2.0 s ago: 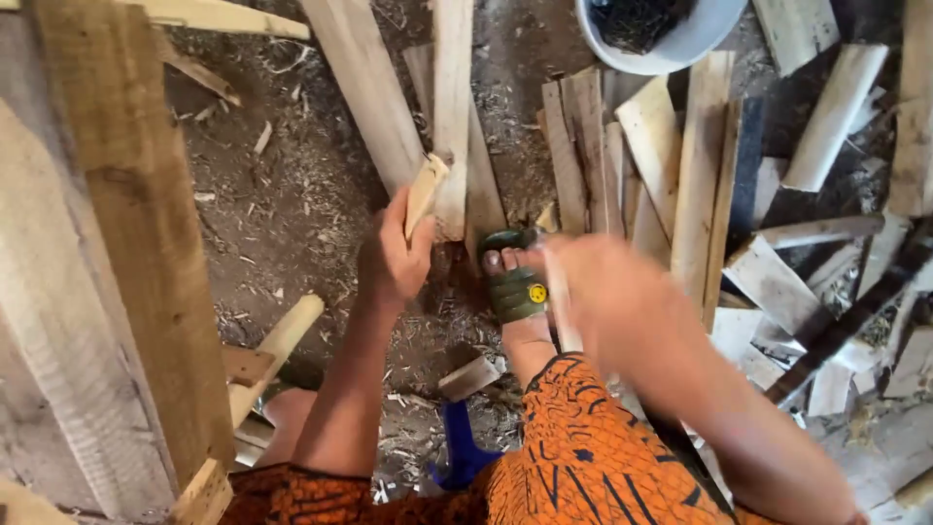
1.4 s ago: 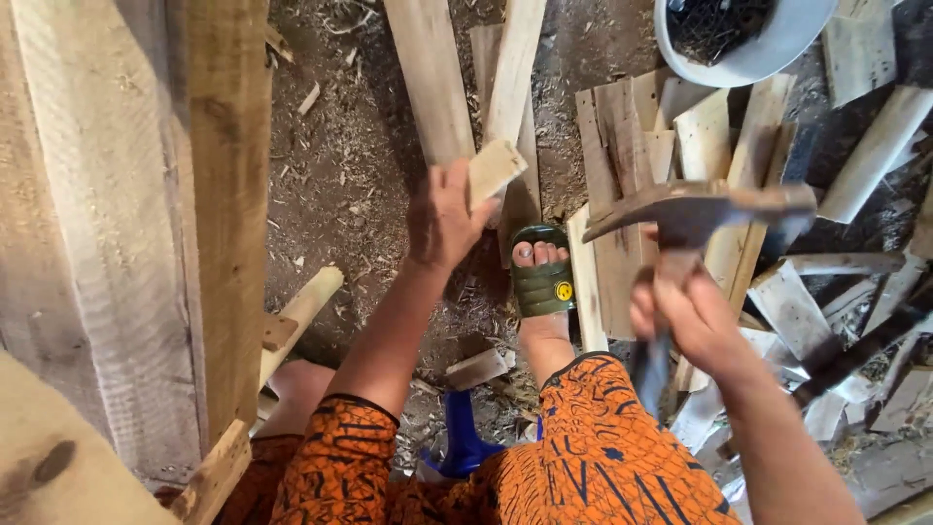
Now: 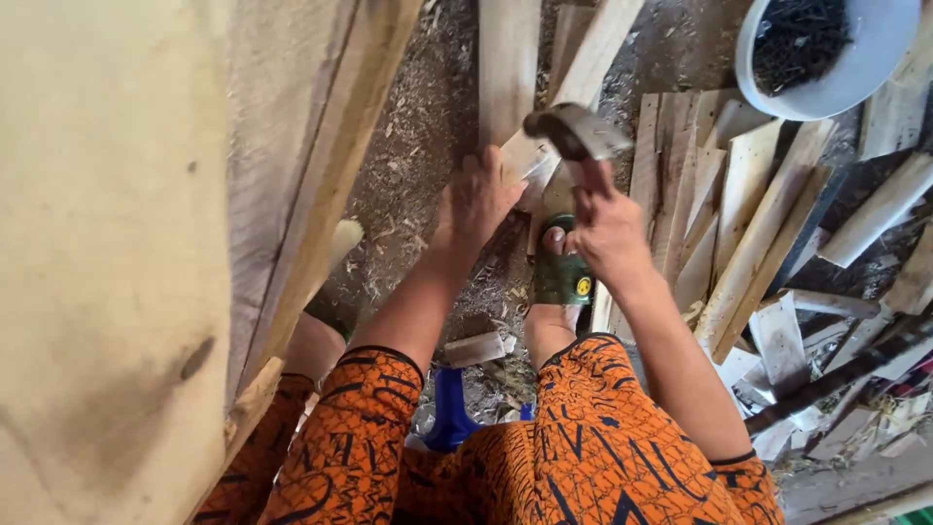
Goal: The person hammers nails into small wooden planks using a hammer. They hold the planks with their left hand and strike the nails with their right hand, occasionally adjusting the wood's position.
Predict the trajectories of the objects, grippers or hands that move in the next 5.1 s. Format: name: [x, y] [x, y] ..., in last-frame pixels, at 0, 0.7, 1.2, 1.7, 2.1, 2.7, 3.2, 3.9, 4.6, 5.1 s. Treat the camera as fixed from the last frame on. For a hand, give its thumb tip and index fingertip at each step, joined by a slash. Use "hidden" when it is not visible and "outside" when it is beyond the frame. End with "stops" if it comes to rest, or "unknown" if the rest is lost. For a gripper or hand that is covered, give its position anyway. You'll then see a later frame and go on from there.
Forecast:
claw hammer with dark grip: [590, 175] [608, 158] [578, 170] [628, 194] [591, 180] [649, 191] [646, 187] [584, 228] [597, 239] [619, 191]
right hand: [578, 195]/[577, 185] [593, 185]/[603, 131] [576, 199]/[576, 173] [598, 205]/[618, 166] [571, 210]/[577, 176] [612, 213]/[662, 159] [624, 201]/[664, 150] [553, 204]/[521, 172] [564, 219]/[533, 182] [613, 210]/[611, 170]

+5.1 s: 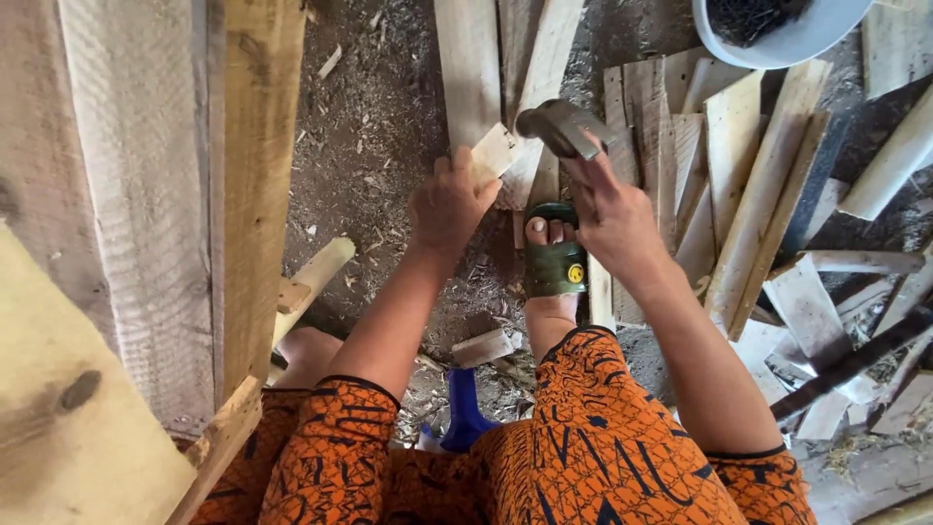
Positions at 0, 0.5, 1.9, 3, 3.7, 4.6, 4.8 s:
claw hammer with dark grip: [583, 172] [582, 161] [611, 175] [652, 206] [590, 182] [607, 234] [566, 242]
short pale wooden block: [491, 155] [486, 157] [501, 163] [508, 187] [512, 188] [515, 202] [510, 201]
left hand: [496, 189]/[462, 158] [493, 192]/[459, 162] [477, 190]/[474, 152] [508, 203]/[511, 206] [507, 195]/[505, 206] [520, 216]/[500, 221] [509, 215]/[494, 212]
right hand: [581, 193]/[570, 152] [562, 180]/[577, 125] [591, 202]/[583, 170] [635, 220]/[637, 202] [585, 201]/[596, 161] [628, 242]/[584, 211] [562, 285]/[547, 232]

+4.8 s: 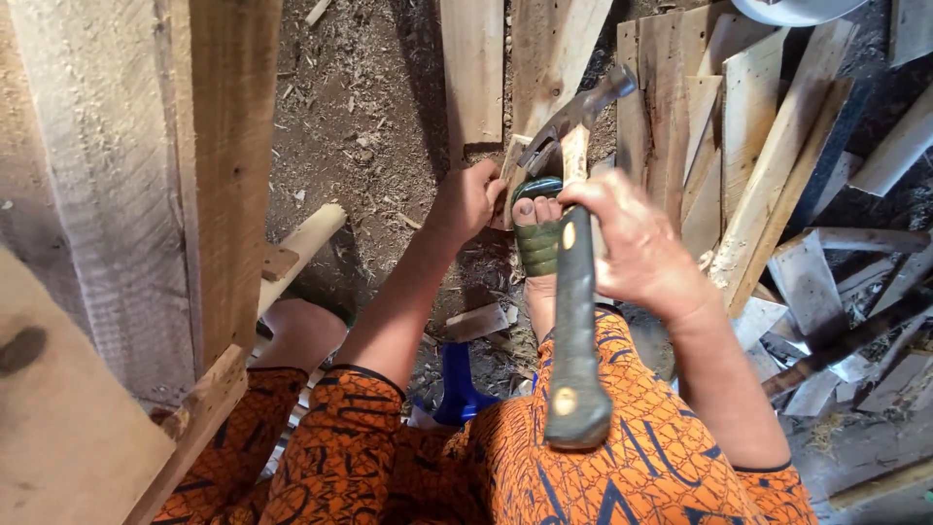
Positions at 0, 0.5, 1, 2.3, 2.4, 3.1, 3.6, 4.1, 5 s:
claw hammer with dark grip: [576, 211] [614, 159] [575, 165] [565, 242] [569, 258] [523, 203] [546, 230] [562, 275] [631, 262]
short pale wooden block: [512, 172] [515, 173] [511, 176] [542, 173] [544, 179] [535, 174] hidden hidden hidden
left hand: [510, 187]/[495, 184] [507, 198]/[498, 190] [485, 203]/[495, 199] [552, 208]/[525, 161] [549, 205]/[524, 163] [524, 210]/[518, 161] [479, 237]/[467, 210] [531, 195]/[525, 152] [552, 226]/[557, 177]
right hand: [570, 257]/[557, 200] [561, 150]/[576, 150] [528, 149]/[538, 156] [518, 228]/[523, 221] [523, 245]/[527, 236] [487, 185]/[493, 183] [523, 198]/[526, 213] [547, 265]/[553, 262] [634, 237]/[657, 219]

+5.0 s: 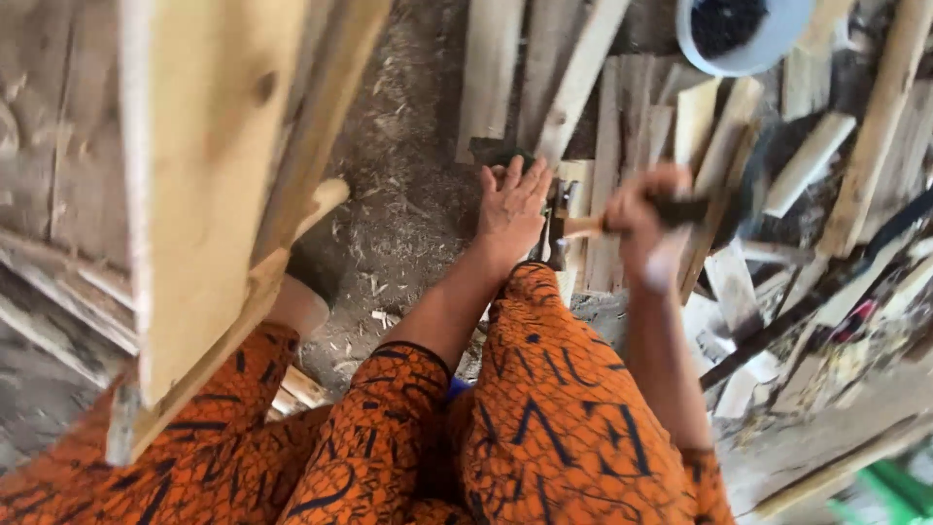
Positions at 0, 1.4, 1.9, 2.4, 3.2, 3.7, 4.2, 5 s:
claw hammer with dark grip: [627, 219] [673, 176] [639, 179] [625, 243] [640, 327] [623, 337] [695, 286] [625, 330]
left hand: [541, 218]/[547, 176] [540, 202]/[550, 181] [537, 207]/[551, 184] [547, 226]/[555, 184] [538, 233]/[557, 179] [537, 231]/[564, 189] [541, 238]/[558, 193] [536, 233]/[557, 194]
right hand: [630, 198]/[650, 182] [691, 133]/[679, 152] [594, 179]/[596, 171] [575, 227]/[575, 223] [625, 348]/[627, 350] [634, 424]/[619, 419] [696, 291]/[700, 284] [613, 416]/[619, 422]

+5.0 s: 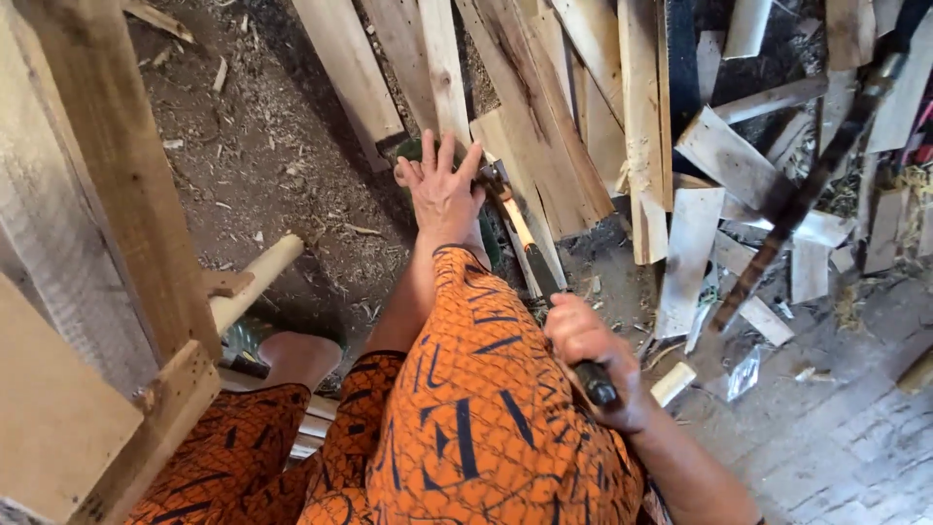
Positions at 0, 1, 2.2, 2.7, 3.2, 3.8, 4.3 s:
claw hammer with dark grip: [539, 270] [502, 57] [536, 144] [570, 136] [534, 155] [538, 147] [523, 159]
short pale wooden block: hidden [328, 61] [392, 39] [437, 36] [438, 16] [409, 30] [415, 53]
left hand: [480, 192]/[477, 146] [393, 127]/[348, 100] [405, 67]/[368, 25] [445, 55]/[435, 54] [427, 16]/outside [420, 19]/outside [429, 47]/[424, 17]
right hand: [553, 364]/[559, 368] outside [663, 229]/[652, 185] [612, 202]/[622, 156] [546, 172]/[534, 140] [531, 169]/[528, 168] [513, 178]/[528, 182]

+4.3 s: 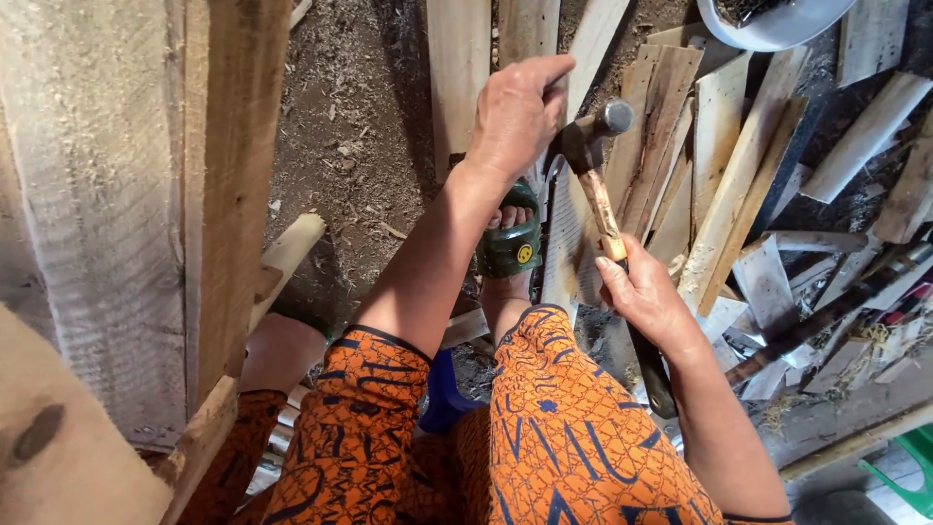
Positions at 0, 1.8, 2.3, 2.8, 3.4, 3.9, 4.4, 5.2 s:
claw hammer with dark grip: [615, 245] [670, 214] [683, 183] [689, 256] [647, 257] [648, 251] [628, 216] [591, 186]
short pale wooden block: [558, 105] [541, 176] [513, 162] [536, 165] [520, 165] [527, 167] [488, 121] [504, 127]
left hand: [564, 94]/[573, 63] [514, 129]/[511, 151] [540, 199]/[533, 185] [672, 139]/[677, 109] [507, 162]/[500, 140] [507, 154]/[502, 141] [465, 161]/[456, 136] [485, 155]/[480, 154]
right hand: [601, 262]/[609, 266] [681, 205]/[688, 219] [724, 189]/[732, 193] [689, 255]/[692, 257] [653, 251]/[626, 212] [640, 278]/[650, 223] [609, 232]/[618, 198] [592, 207]/[591, 168]

